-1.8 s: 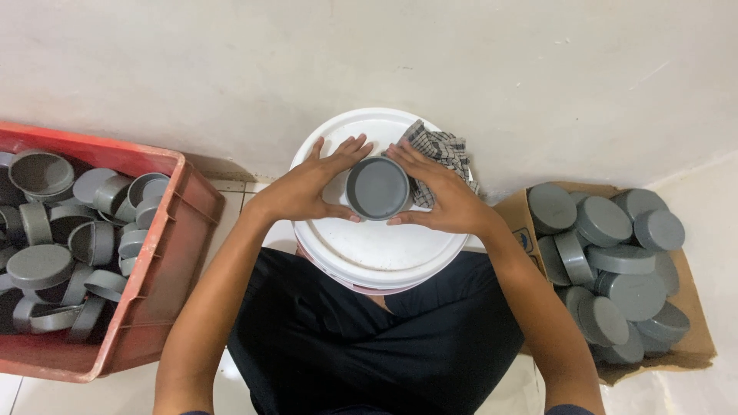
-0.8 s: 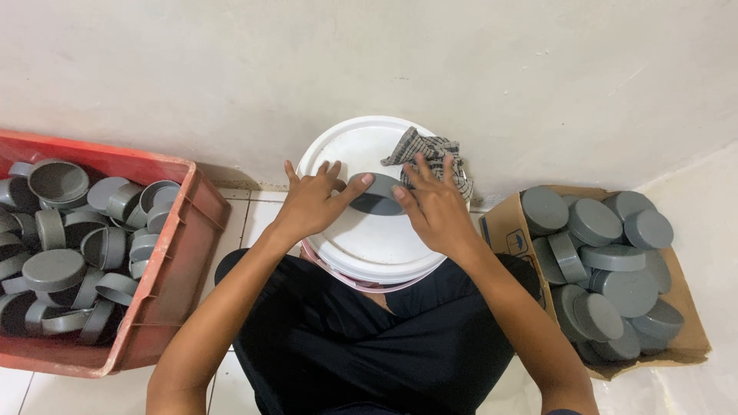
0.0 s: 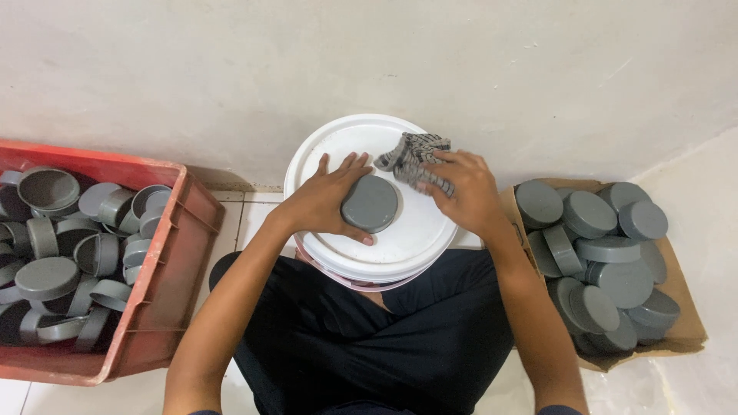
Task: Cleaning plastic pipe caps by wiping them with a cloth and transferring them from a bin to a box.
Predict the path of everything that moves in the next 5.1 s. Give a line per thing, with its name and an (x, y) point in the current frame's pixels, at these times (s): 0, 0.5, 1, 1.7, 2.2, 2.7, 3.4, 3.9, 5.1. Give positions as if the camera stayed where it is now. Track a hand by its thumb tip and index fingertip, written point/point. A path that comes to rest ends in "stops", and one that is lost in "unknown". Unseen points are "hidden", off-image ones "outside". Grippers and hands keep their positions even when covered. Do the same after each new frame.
checkered cloth: (420, 161) (396, 183) (404, 165) (406, 165) (409, 164) (416, 169) (415, 167) (423, 176) (425, 178)
right hand: (424, 185)/(424, 170) (394, 228)/(381, 210) (360, 218)/(351, 199) (391, 209)/(378, 198) (397, 207)/(385, 201) (403, 216)/(396, 212) (379, 207)/(371, 185) (392, 213)/(381, 201) (371, 209)/(368, 181)

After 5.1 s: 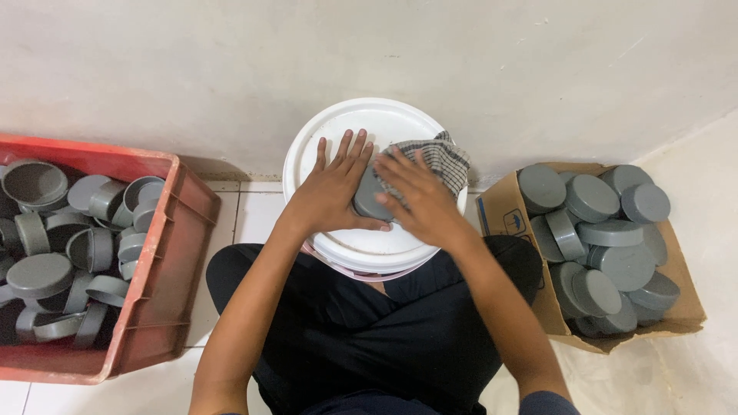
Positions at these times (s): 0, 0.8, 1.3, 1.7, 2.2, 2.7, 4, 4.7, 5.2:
gray plastic pipe cap: (374, 193) (379, 188) (380, 188) (375, 192) (378, 193) (364, 196) (617, 212) (593, 232) (601, 233)
checkered cloth: (434, 165) (435, 178) (434, 180) (439, 173) (440, 167) (425, 167) stops
left hand: (391, 232)/(374, 146) (383, 228)/(368, 146) (382, 230)/(370, 148) (389, 233)/(371, 150) (389, 234)/(369, 156) (361, 243)/(342, 160) (603, 237)/(627, 175) (584, 241)/(597, 193) (547, 242)/(596, 178)
right hand: (376, 198)/(372, 169) (381, 230)/(365, 219) (368, 224)/(356, 210) (388, 191)/(379, 173) (406, 178)/(396, 169) (375, 233)/(387, 165) (626, 249)/(681, 203) (590, 253)/(645, 225) (551, 224)/(639, 163)

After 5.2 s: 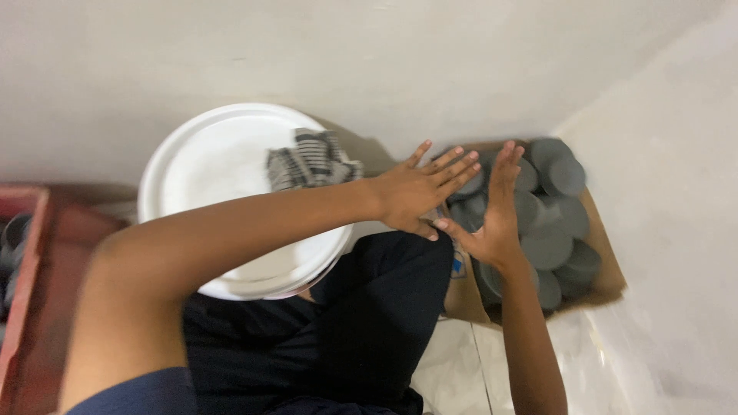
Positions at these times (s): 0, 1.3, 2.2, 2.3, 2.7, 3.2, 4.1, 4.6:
checkered cloth: (311, 164) (311, 164) (311, 164) (311, 164) (311, 164) (311, 164) (260, 186) (258, 185)
gray plastic pipe cap: hidden outside outside outside outside (96, 190) (197, 207) (191, 211)
left hand: (437, 240)/(476, 168) outside outside outside outside (149, 237)/(113, 141) (228, 245)/(212, 157) (223, 243)/(209, 157)
right hand: (435, 222)/(507, 151) outside outside outside outside (131, 182)/(142, 125) (199, 231)/(182, 201) (191, 232)/(175, 197)

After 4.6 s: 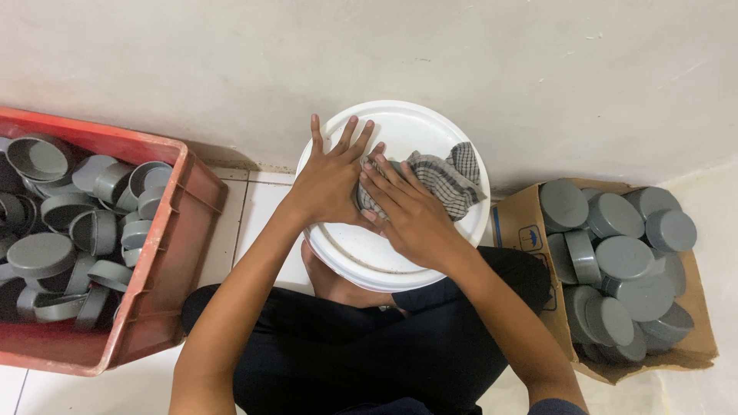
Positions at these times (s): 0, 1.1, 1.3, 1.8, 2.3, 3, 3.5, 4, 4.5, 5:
checkered cloth: (436, 182) (452, 197) (452, 189) (470, 193) (470, 193) (470, 193) (438, 189) (439, 192) (450, 189) (459, 174)
gray plastic pipe cap: (371, 194) (390, 186) (393, 192) (392, 200) (385, 200) (389, 200) (388, 201) (384, 198) (390, 207) (390, 209)
left hand: (382, 230)/(384, 145) (391, 229)/(391, 143) (393, 236)/(392, 147) (385, 239)/(390, 156) (373, 224)/(387, 168) (390, 220)/(360, 180) (403, 247)/(389, 159) (395, 240)/(386, 159) (396, 250)/(389, 165) (397, 251)/(387, 161)
right hand: (365, 214)/(358, 177) (398, 235)/(380, 209) (433, 191)/(428, 166) (403, 235)/(405, 165) (393, 232)/(399, 183) (403, 215)/(415, 184) (418, 195)/(409, 174) (368, 238)/(383, 196) (412, 210)/(409, 209) (379, 236)/(380, 179)

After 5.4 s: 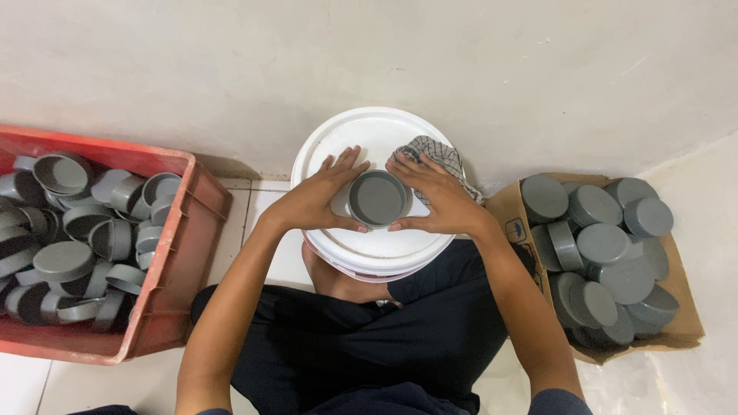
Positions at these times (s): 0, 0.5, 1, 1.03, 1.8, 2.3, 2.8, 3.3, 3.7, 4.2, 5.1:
checkered cloth: (436, 164) (436, 164) (436, 164) (436, 164) (410, 178) (434, 174) (431, 188) stops
gray plastic pipe cap: (378, 197) (379, 186) (376, 196) (375, 200) (376, 197) (382, 196) (373, 195) (457, 182) (684, 221) (690, 274) hidden
left hand: (367, 236)/(371, 165) (369, 175)/(370, 165) (376, 226)/(356, 180) (373, 228)/(355, 181) (388, 232)/(370, 160) (388, 233)/(369, 160) (369, 225)/(354, 164) (431, 222)/(433, 121) (629, 250)/(686, 158) (656, 288)/(684, 239) (569, 203)/(611, 136)
right hand: (388, 232)/(385, 168) (407, 190)/(389, 169) (394, 222)/(399, 188) (395, 224)/(398, 190) (396, 211)/(388, 205) (415, 196)/(409, 181) (378, 231)/(390, 172) (457, 236)/(514, 143) (656, 270)/outside (672, 302)/outside (570, 229)/(621, 197)

